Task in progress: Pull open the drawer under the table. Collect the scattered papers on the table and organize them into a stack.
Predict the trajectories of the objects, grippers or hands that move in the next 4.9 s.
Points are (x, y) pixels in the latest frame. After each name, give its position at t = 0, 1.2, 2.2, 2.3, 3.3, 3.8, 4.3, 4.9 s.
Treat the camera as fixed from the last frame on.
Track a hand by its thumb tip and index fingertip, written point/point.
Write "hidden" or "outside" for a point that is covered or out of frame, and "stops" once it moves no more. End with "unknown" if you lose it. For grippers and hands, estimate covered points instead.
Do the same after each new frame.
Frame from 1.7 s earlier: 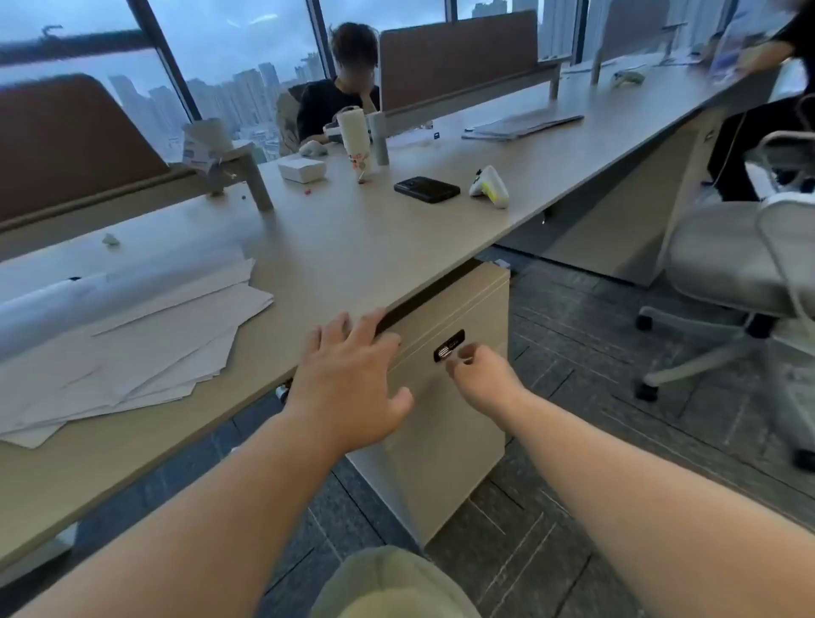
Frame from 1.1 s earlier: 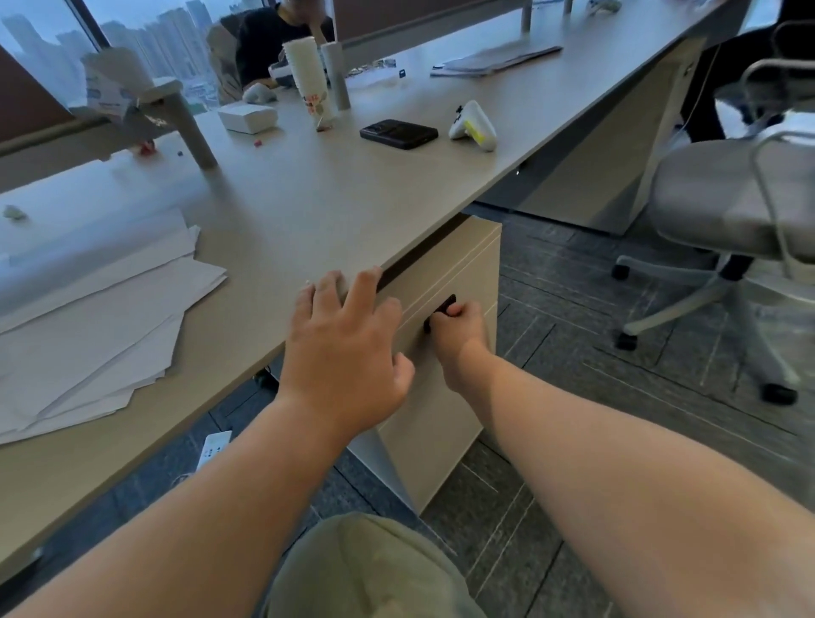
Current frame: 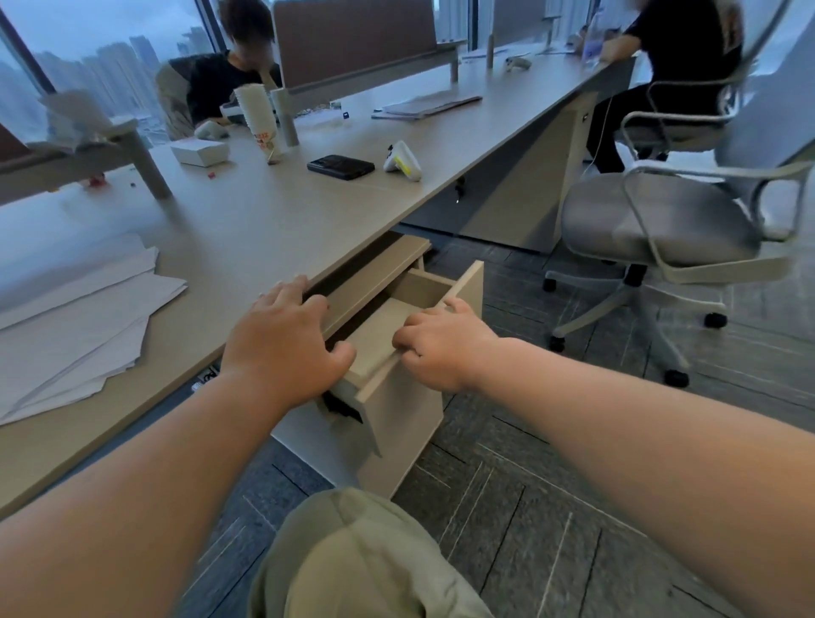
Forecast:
beige wooden drawer: (401, 342) (482, 369) (376, 365) (376, 365) hidden hidden hidden hidden
left hand: (348, 342)/(326, 309) (588, 475)/(543, 477) (104, 350)/(125, 321) outside/(28, 339) outside outside outside outside
right hand: (401, 345)/(394, 347) (608, 419)/(556, 419) (191, 313)/(152, 294) (117, 331)/(76, 313) outside outside outside outside

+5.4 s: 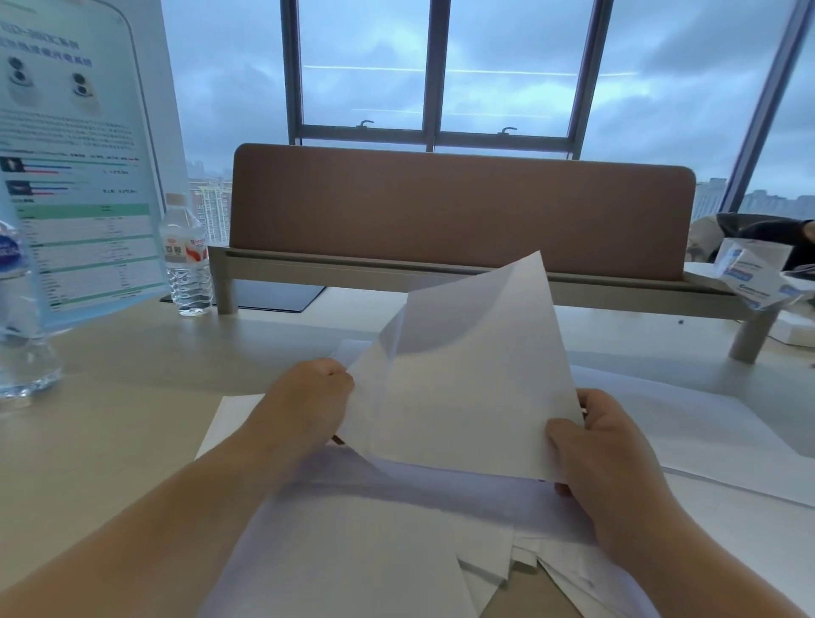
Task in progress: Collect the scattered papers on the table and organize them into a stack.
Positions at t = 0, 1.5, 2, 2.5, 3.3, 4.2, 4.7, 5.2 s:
stack of white paper sheets: (471, 376) (505, 352) (446, 431) (474, 354) (535, 350) (436, 428) (425, 378) (524, 380)
left hand: (345, 378)/(352, 402) (357, 441)/(310, 453) (392, 412)/(372, 440) (382, 362)/(386, 379) (350, 436)/(298, 385) (361, 354)/(376, 371) (351, 353)/(358, 338) (380, 461)/(324, 416)
right hand: (564, 433)/(545, 410) (567, 427)/(546, 409) (533, 451)/(512, 410) (529, 414)/(523, 408) (570, 410)/(565, 397) (511, 432)/(495, 420) (505, 424)/(497, 410) (573, 424)/(568, 407)

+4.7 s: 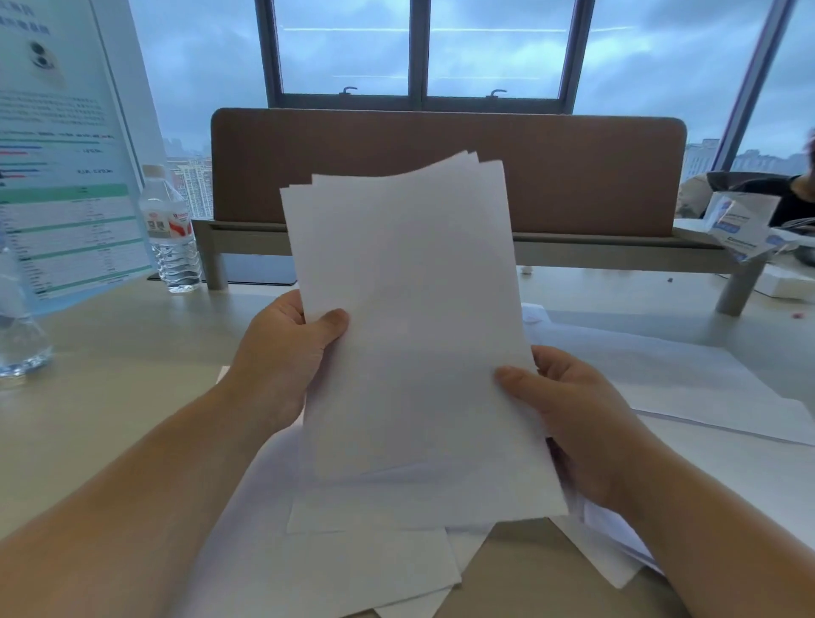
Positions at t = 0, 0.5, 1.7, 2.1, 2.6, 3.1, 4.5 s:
stack of white paper sheets: (418, 338) (514, 336) (466, 354) (462, 363) (462, 364) (458, 367) (425, 403)
left hand: (343, 318)/(350, 302) (377, 420)/(320, 382) (314, 364)/(282, 325) (288, 381)/(273, 331) (336, 394)/(277, 380) (335, 398)/(286, 361) (372, 351)/(378, 346)
right hand: (497, 378)/(489, 365) (563, 375)/(558, 359) (547, 394)/(523, 360) (546, 400)/(520, 363) (544, 397)/(520, 362) (542, 400)/(516, 365) (507, 404)/(482, 374)

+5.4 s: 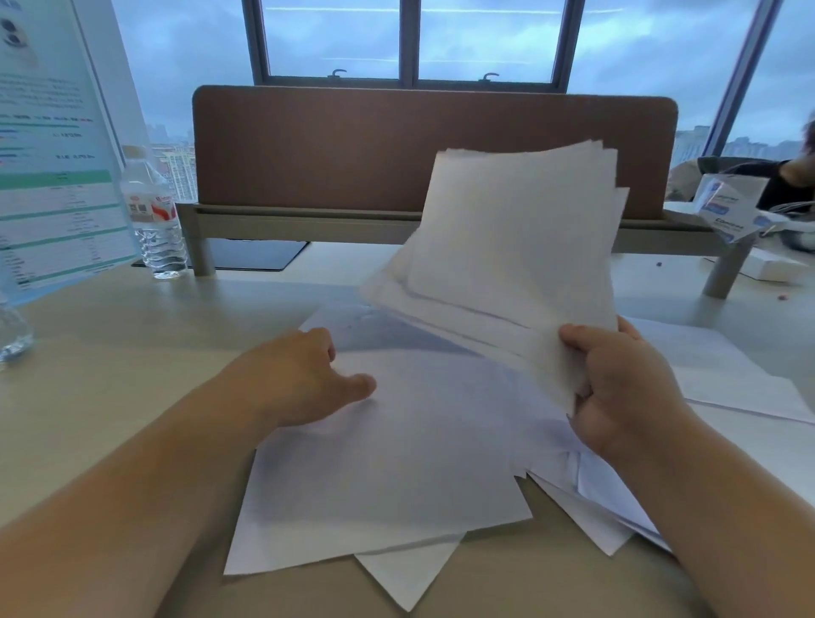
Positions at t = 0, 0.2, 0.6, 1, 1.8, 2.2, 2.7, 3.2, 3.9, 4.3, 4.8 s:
stack of white paper sheets: (516, 261) (516, 272) (487, 367) (493, 357) (435, 403) (440, 401) (416, 332) (456, 296) (454, 353) (537, 272) (521, 307)
left hand: (372, 375)/(330, 364) (342, 308)/(358, 341) (353, 395)/(288, 349) (346, 401)/(280, 339) (324, 305)/(316, 311) (361, 363)/(349, 379) (347, 309)/(356, 296) (377, 306)/(384, 297) (376, 325)/(394, 318) (341, 341)/(327, 347) (372, 413)/(330, 395)
right hand: (557, 334)/(565, 309) (532, 341)/(533, 308) (547, 367)/(546, 351) (575, 377)/(552, 353) (535, 391)/(504, 367) (528, 389)/(510, 355) (495, 358)/(499, 333) (523, 345)/(515, 306) (518, 358)/(510, 339) (579, 330)/(579, 312) (567, 348)/(565, 324)

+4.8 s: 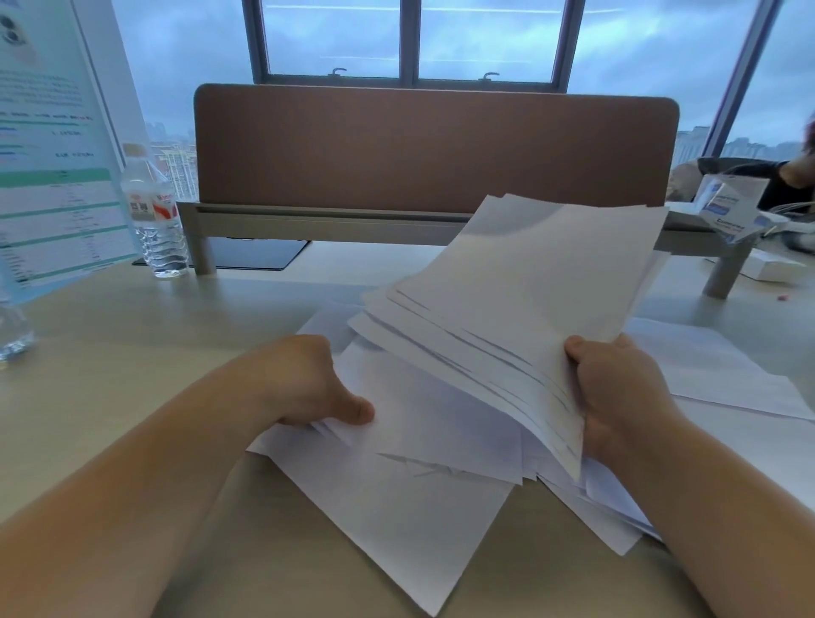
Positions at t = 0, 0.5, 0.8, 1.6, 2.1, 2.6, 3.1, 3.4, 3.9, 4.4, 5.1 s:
stack of white paper sheets: (522, 306) (503, 321) (463, 359) (446, 382) (432, 403) (440, 340) (521, 294) (535, 282) (515, 301) (505, 304) (444, 371)
left hand: (374, 411)/(331, 394) (339, 365)/(333, 372) (346, 346)/(351, 348) (373, 383)/(392, 374) (351, 363)/(319, 393) (361, 329)/(368, 329) (362, 359)/(327, 354) (417, 391)/(365, 372) (430, 389)/(428, 404) (349, 376)/(342, 391) (365, 350)/(367, 357)
right hand: (568, 347)/(566, 323) (556, 343)/(550, 326) (537, 355)/(524, 345) (513, 357)/(502, 355) (503, 369)/(501, 361) (507, 374)/(495, 358) (574, 340)/(568, 311) (578, 345)/(580, 316) (563, 352)/(559, 323) (568, 350)/(560, 324) (515, 362)/(503, 357)

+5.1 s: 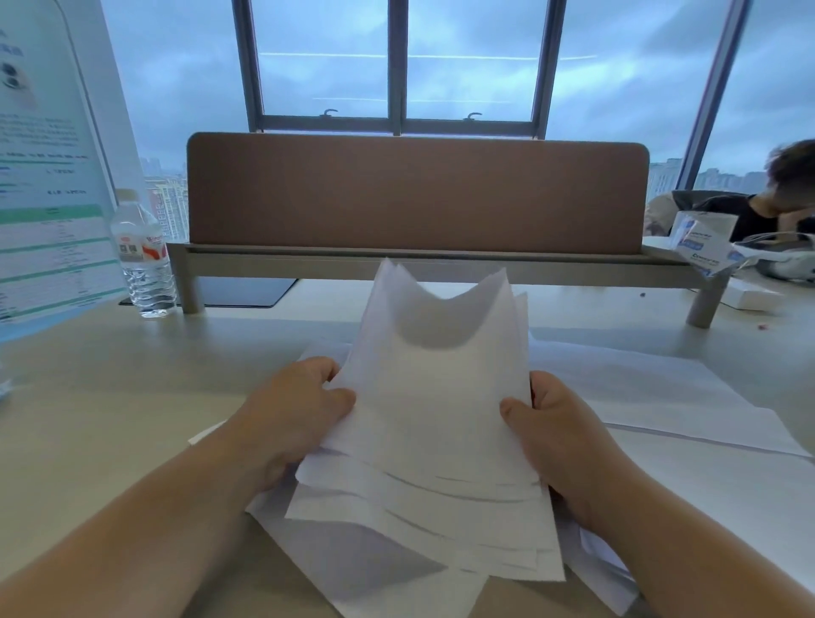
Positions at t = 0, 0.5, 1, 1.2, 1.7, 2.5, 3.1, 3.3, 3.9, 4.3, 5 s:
stack of white paper sheets: (433, 414) (463, 363) (499, 342) (489, 344) (453, 387) (430, 334) (480, 316) (507, 321) (496, 330) (495, 329) (425, 393)
left hand: (353, 394)/(355, 401) (349, 340)/(382, 373) (383, 394)/(386, 395) (404, 412)/(399, 440) (334, 365)/(334, 405) (349, 364)/(368, 356) (334, 343)/(346, 366) (355, 430)/(299, 397) (320, 412)/(311, 426) (325, 394)/(316, 416) (369, 398)/(366, 403)
right hand: (504, 404)/(492, 399) (532, 392)/(522, 390) (550, 391)/(538, 387) (544, 389)/(532, 385) (525, 395)/(509, 386) (500, 384)/(501, 375) (536, 376)/(524, 357) (551, 374)/(549, 359) (548, 378)/(541, 361) (546, 379)/(536, 358) (500, 400)/(481, 389)

